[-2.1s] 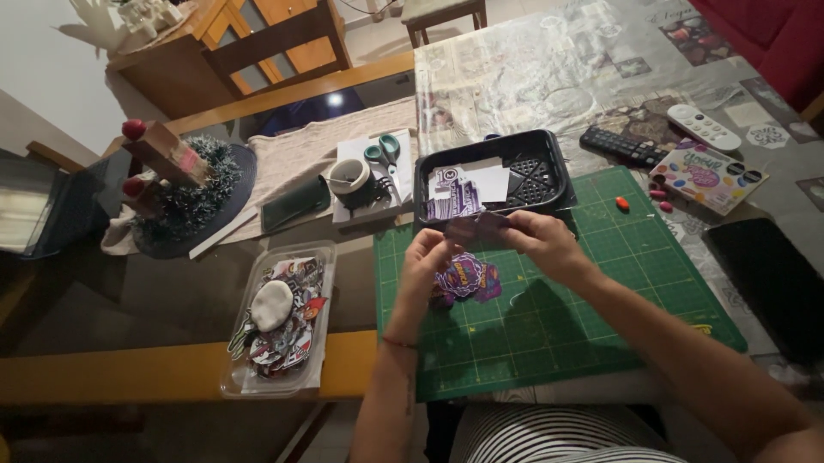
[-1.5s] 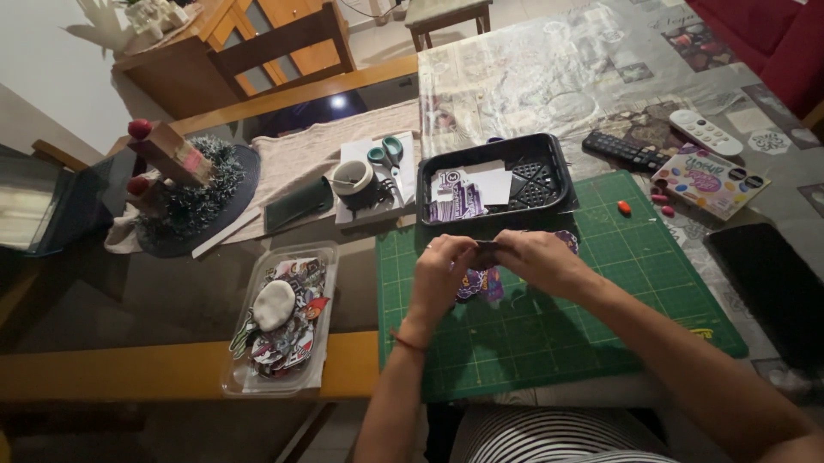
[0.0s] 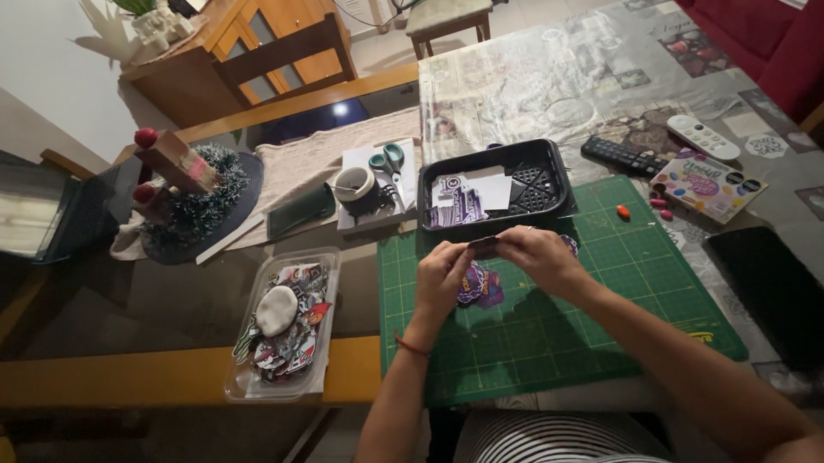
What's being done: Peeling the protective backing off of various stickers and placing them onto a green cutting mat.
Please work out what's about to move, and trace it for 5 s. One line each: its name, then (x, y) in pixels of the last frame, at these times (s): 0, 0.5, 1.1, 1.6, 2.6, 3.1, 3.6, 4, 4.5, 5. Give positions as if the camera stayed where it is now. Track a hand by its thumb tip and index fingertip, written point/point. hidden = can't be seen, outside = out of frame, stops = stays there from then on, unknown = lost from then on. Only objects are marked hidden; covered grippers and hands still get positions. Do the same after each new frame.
stack of purple stickers: (483, 244) (484, 242) (488, 247) (489, 245) (485, 241) (484, 246) (485, 250) (483, 246) (499, 232) (499, 237)
left hand: (474, 253)/(478, 248) (476, 254)/(473, 234) (486, 264)/(483, 230) (490, 267)/(481, 228) (484, 259)/(472, 232) (471, 251)/(473, 247) (474, 252)/(481, 249) (474, 250)/(476, 245) (455, 258)/(452, 244) (466, 291)/(456, 261)
right hand: (497, 250)/(492, 247) (502, 247)/(496, 250) (492, 251)/(491, 256) (493, 248)/(490, 255) (500, 248)/(493, 246) (495, 253)/(487, 239) (492, 268)/(481, 228) (489, 261)/(483, 221) (511, 230)/(504, 227) (511, 231)/(505, 226)

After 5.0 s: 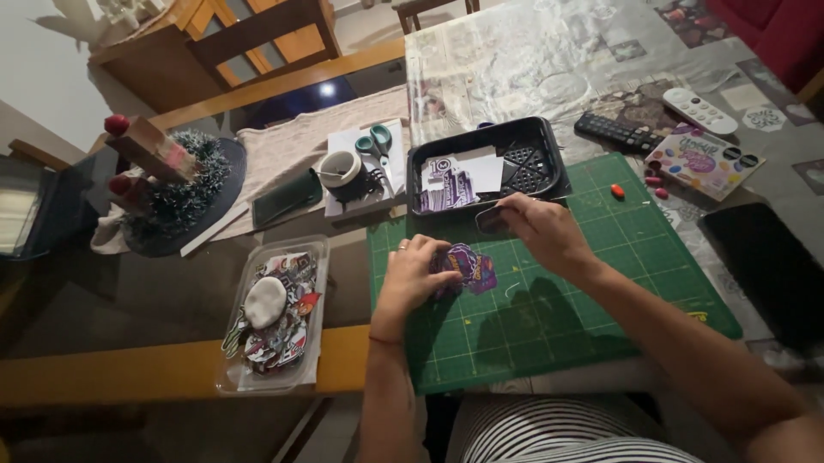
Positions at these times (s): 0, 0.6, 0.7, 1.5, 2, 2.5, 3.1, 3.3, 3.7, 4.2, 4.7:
stack of purple stickers: (491, 220) (489, 221) (489, 221) (488, 219) (472, 228) (471, 228) (483, 225) stops
small purple sticker: hidden (442, 255) (442, 254) (441, 222) hidden hidden hidden hidden hidden hidden hidden
small purple sticker: hidden hidden hidden hidden hidden hidden hidden (445, 254) (444, 251) (439, 240) (434, 226)
left hand: (458, 275)/(448, 245) (449, 265)/(437, 242) (444, 260)/(435, 244) (436, 228)/(448, 233) (466, 236)/(474, 237) (463, 235)/(471, 234) (471, 257)/(466, 239) (465, 270)/(454, 241) (461, 261)/(454, 239) (439, 238)/(436, 242) (442, 233)/(439, 225)
right hand: (503, 213)/(497, 208) (502, 215)/(498, 212) (502, 216)/(497, 211) (501, 216)/(497, 209) (489, 228)/(479, 223) (487, 229)/(474, 226) (485, 231)/(479, 220) (491, 224)/(486, 212) stops

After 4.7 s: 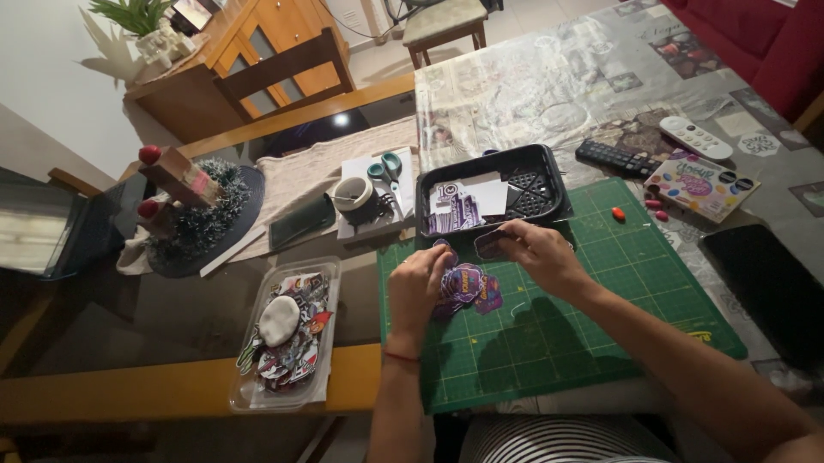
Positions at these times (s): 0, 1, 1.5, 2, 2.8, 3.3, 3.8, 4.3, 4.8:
stack of purple stickers: (491, 244) (490, 245) (490, 246) (490, 246) (489, 248) (489, 248) (490, 245) (479, 265) (479, 264)
small purple sticker: (442, 250) (450, 250) (451, 251) (454, 252) (455, 254) (453, 251) (450, 247) (455, 249) (468, 256)
left hand: (449, 256)/(447, 248) (446, 256)/(447, 241) (448, 257)/(447, 242) (450, 257)/(452, 241) (450, 257)/(455, 244) (448, 255)/(438, 232) (448, 253)/(442, 239) (447, 251)/(445, 245) (482, 275)/(478, 271)
right hand: (498, 247)/(494, 236) (497, 248)/(493, 240) (496, 248)/(491, 240) (498, 247)/(493, 242) (496, 249)/(493, 244) (497, 249)/(493, 242) (494, 248)/(490, 240) (486, 259)/(475, 256) (490, 257)/(480, 256)

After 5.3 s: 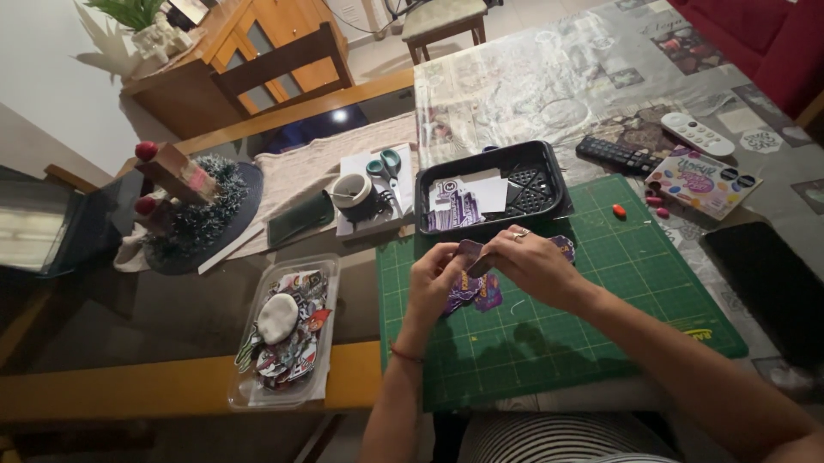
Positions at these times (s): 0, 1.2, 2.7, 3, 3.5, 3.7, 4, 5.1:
stack of purple stickers: (478, 261) (475, 249) (548, 252) (549, 255) (564, 247) stops
bunch of purple stickers: (465, 289) (465, 289) (465, 289) (465, 289) (461, 274) (460, 274) (467, 277) (471, 274)
left hand: (470, 258)/(470, 248) (469, 260)/(473, 249) (446, 267)/(443, 254) (464, 289)/(451, 258) (464, 292)/(456, 259) (461, 288)/(455, 261) (468, 292)/(465, 276) (485, 275)/(496, 255)
right hand: (486, 258)/(480, 256) (490, 252)/(476, 244) (557, 243)/(552, 236) (539, 250)/(540, 228) (490, 269)/(494, 262) (488, 268)/(489, 261) (486, 268)/(490, 262) (484, 268)/(479, 260)

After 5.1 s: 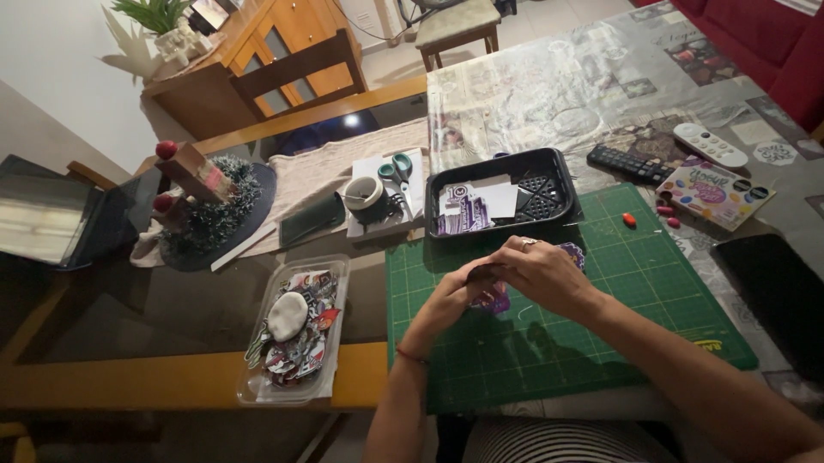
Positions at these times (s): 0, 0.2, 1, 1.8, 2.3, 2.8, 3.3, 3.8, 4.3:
bunch of purple stickers: (483, 274) (480, 268) (477, 267) (477, 266) (477, 264) (475, 263) (475, 263) (473, 262) (466, 255)
left hand: (495, 280)/(506, 260) (491, 275)/(501, 271) (495, 273)/(496, 269) (489, 276)/(492, 273) (489, 269)/(489, 276) (489, 266)/(487, 277) (490, 268)/(490, 278) (488, 269)/(489, 277) (474, 258)/(477, 262)
right hand: (493, 273)/(489, 264) (492, 273)/(493, 258) (497, 267)/(500, 261) (499, 267)/(497, 251) (500, 267)/(493, 248) (501, 267)/(492, 248) (499, 269)/(500, 256) (501, 266)/(503, 258) (505, 251)/(505, 243)

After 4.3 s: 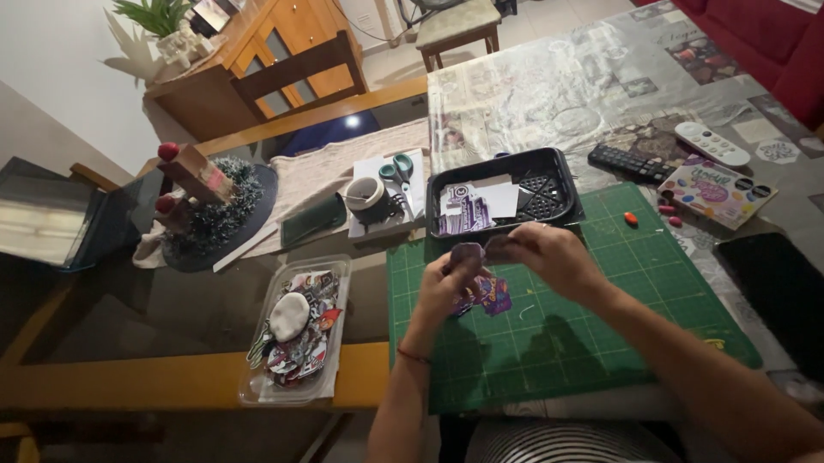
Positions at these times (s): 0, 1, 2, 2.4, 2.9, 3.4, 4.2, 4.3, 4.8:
right hand: (505, 251)/(506, 244) (497, 268)/(496, 264) (499, 258)/(491, 262) (498, 264)/(492, 268) (503, 256)/(499, 258) (506, 247)/(491, 252) (515, 249)/(509, 248) (509, 254)/(503, 252) (501, 249)/(502, 244)

